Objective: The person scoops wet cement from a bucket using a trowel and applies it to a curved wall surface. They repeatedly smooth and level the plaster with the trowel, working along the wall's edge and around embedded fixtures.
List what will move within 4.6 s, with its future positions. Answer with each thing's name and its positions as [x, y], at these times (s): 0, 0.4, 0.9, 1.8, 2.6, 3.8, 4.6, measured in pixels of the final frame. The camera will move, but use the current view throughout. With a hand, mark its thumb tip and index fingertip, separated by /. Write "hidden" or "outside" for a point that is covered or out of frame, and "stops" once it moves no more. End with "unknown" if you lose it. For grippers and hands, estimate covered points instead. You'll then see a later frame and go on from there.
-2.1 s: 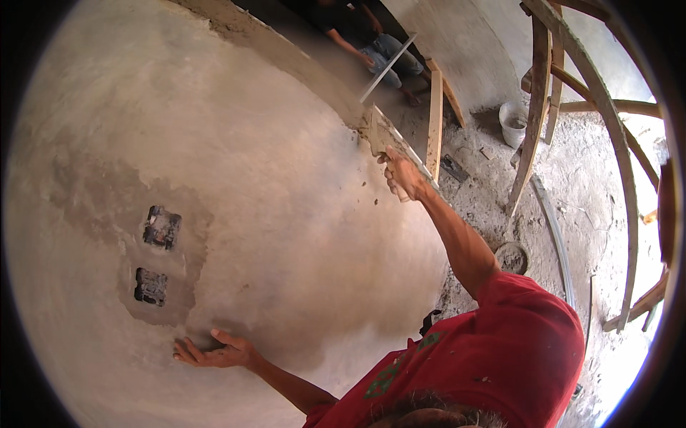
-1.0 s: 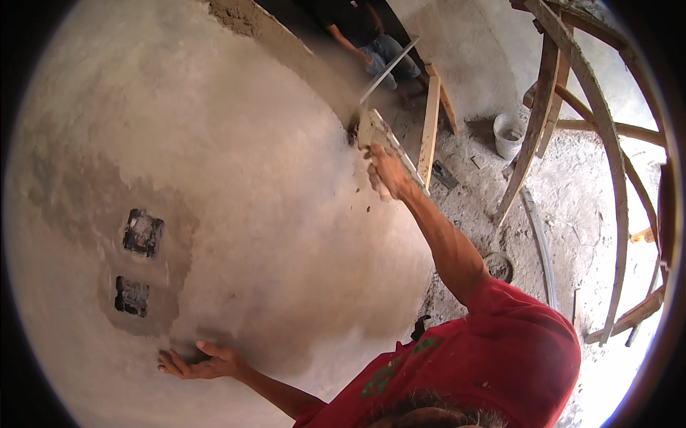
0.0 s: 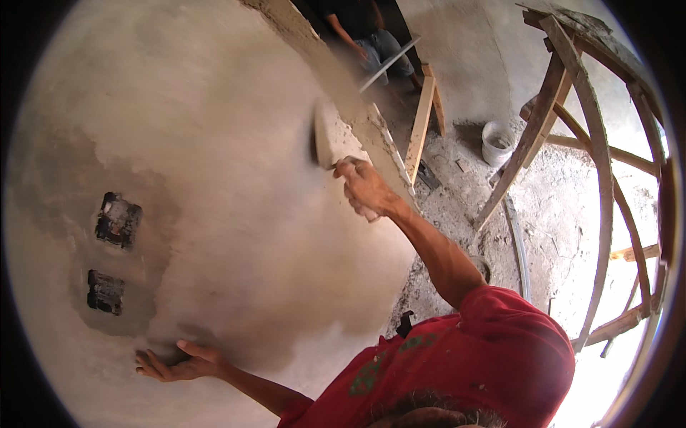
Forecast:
pointed steel trowel with wooden handle: [324, 144] [348, 139] [401, 204] [362, 148] [484, 296] [474, 135] [358, 155]
left hand: [174, 343]/[146, 352] [172, 343]/[145, 355] [188, 324]/[154, 330] [184, 326]/[153, 335] [386, 373]/[381, 372] [266, 297]/[236, 289] [171, 349]/[150, 360]
right hand: [342, 166]/[339, 178] [361, 159]/[354, 172] [410, 217]/[411, 222] [372, 172]/[368, 181] [484, 308]/[487, 309] [463, 162]/[455, 161] [355, 192]/[359, 186]

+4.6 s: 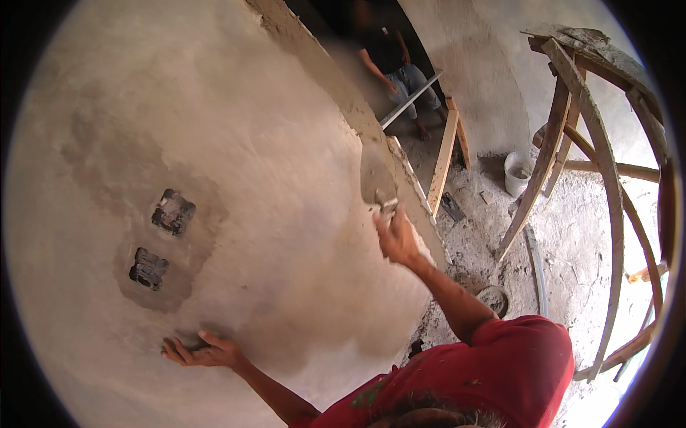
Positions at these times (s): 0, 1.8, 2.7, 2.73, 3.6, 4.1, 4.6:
pointed steel trowel with wooden handle: [378, 182] [502, 324] [477, 283] [474, 268] [341, 126] [349, 122] [347, 109]
left hand: [196, 332]/[173, 339] [383, 406]/[380, 408] [377, 321]/[369, 307] [369, 314]/[358, 299] [161, 331]/[139, 345] stops
right hand: [374, 214]/[379, 209] [496, 328]/[499, 337] [478, 305]/[476, 302] [480, 292]/[476, 293] [349, 153]/[357, 128] [363, 136]/[352, 156] [353, 118]/[337, 141]

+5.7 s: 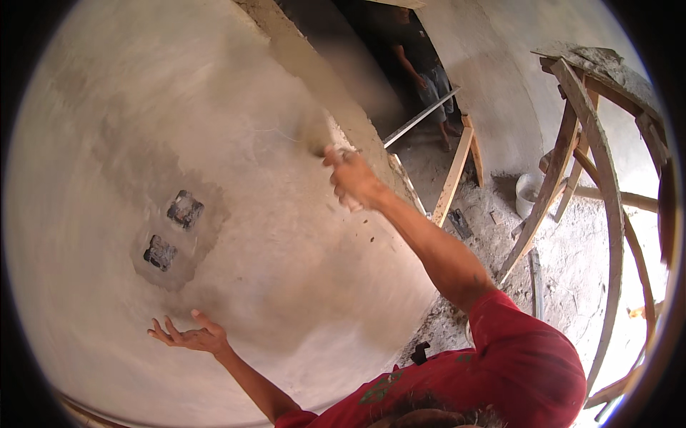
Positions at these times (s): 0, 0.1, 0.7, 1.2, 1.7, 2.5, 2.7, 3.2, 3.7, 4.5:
pointed steel trowel with wooden handle: [316, 139] [323, 111] [292, 122] [371, 201] [497, 344] [482, 335] [482, 314] [461, 21] [324, 78] [300, 65]
left hand: [188, 308]/[162, 317] [181, 310]/[157, 319] [177, 310]/[155, 322] [231, 314]/[202, 317] [360, 410]/[357, 411] [366, 409]/[361, 405] [367, 369]/[362, 358] [167, 299]/[143, 307] [144, 298]/[127, 309] [139, 301]/[122, 312]
right hand: [322, 147]/[323, 167] [328, 125]/[331, 145] [310, 133]/[310, 152] [392, 212]/[391, 225] [490, 349]/[490, 359] [476, 348]/[476, 350] [478, 336]/[477, 332] [442, 52]/[437, 43] [331, 95]/[339, 70] [296, 69]/[284, 82]

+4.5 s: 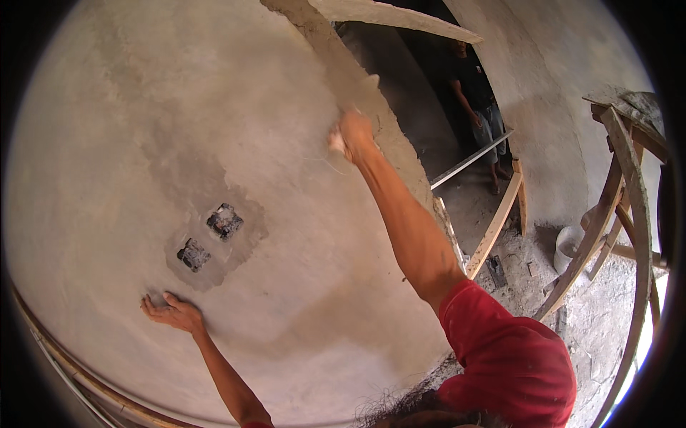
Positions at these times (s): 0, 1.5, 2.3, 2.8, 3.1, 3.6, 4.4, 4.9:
pointed steel trowel with wooden handle: [356, 96] [520, 380] [489, 390] [499, 323] [483, 103] [348, 54] [339, 88] [261, 21]
left hand: [165, 289]/[145, 293] outside outside [325, 339]/[308, 321] [203, 297]/[179, 304] [191, 285]/[170, 293] [193, 280]/[173, 285] [189, 286]/[169, 295]
right hand: [352, 100]/[339, 111] [508, 388]/[506, 402] [484, 398]/[480, 403] [486, 349]/[482, 347] [467, 138]/[461, 128] [363, 67]/[372, 44] [322, 94]/[317, 100] [264, 12]/[260, 15]

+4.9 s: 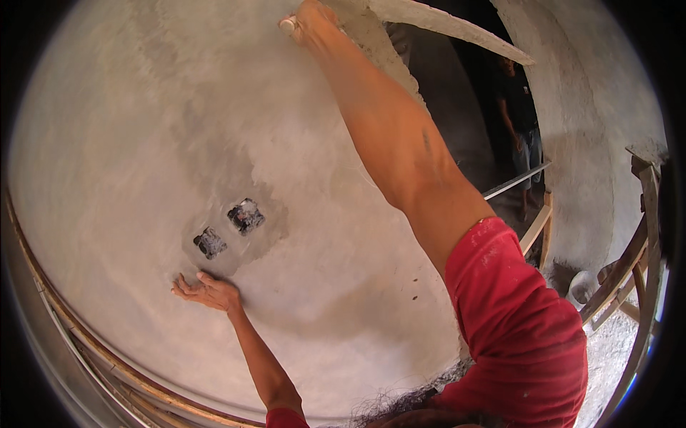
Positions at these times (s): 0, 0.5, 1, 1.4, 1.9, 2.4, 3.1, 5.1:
pointed steel trowel with wooden handle: [305, 15] outside [285, 85] [469, 320] [524, 401] [515, 398] [525, 398] [483, 405]
left hand: [200, 272]/[178, 276] [203, 269]/[180, 277] [279, 305]/[246, 303] [408, 393]/[398, 383] [340, 384]/[327, 373] [315, 230]/[292, 207] [331, 216]/[316, 198] [304, 233]/[282, 213]
right hand: [309, 6]/[306, 8] outside [288, 101]/[289, 116] [470, 339]/[468, 347] [513, 404]/[509, 409] [509, 405]/[506, 414] [518, 404]/[515, 413] [492, 409]/[491, 413]

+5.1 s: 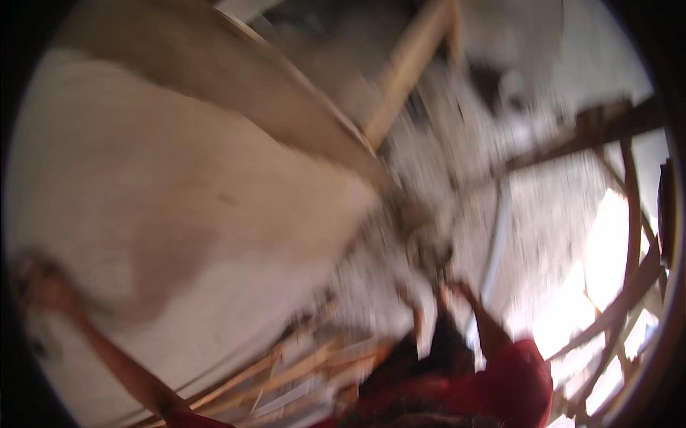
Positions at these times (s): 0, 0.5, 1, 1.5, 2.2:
pointed steel trowel with wooden handle: [437, 267] outside hidden hidden hidden
right hand: [450, 273]/[450, 276] outside unknown

